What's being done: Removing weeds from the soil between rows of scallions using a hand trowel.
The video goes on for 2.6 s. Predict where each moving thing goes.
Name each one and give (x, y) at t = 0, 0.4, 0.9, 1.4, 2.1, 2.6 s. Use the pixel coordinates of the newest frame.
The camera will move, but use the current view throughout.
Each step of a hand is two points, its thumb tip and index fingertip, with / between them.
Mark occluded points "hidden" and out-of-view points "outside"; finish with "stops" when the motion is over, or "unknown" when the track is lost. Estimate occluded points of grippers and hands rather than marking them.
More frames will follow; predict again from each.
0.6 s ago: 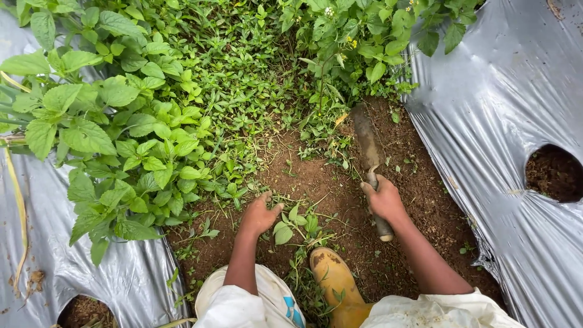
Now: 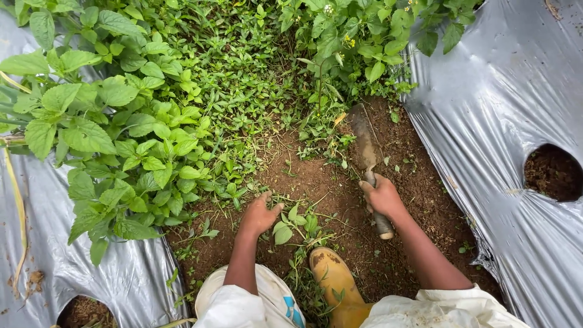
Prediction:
metal hand trowel: (368, 164) (374, 163) (365, 164) (371, 162) (369, 161) (353, 169)
right hand: (364, 184)/(367, 182) (364, 183)/(365, 187) (356, 186)/(361, 184) (359, 181)/(364, 185) (360, 184)/(362, 187) (349, 192)/(354, 190)

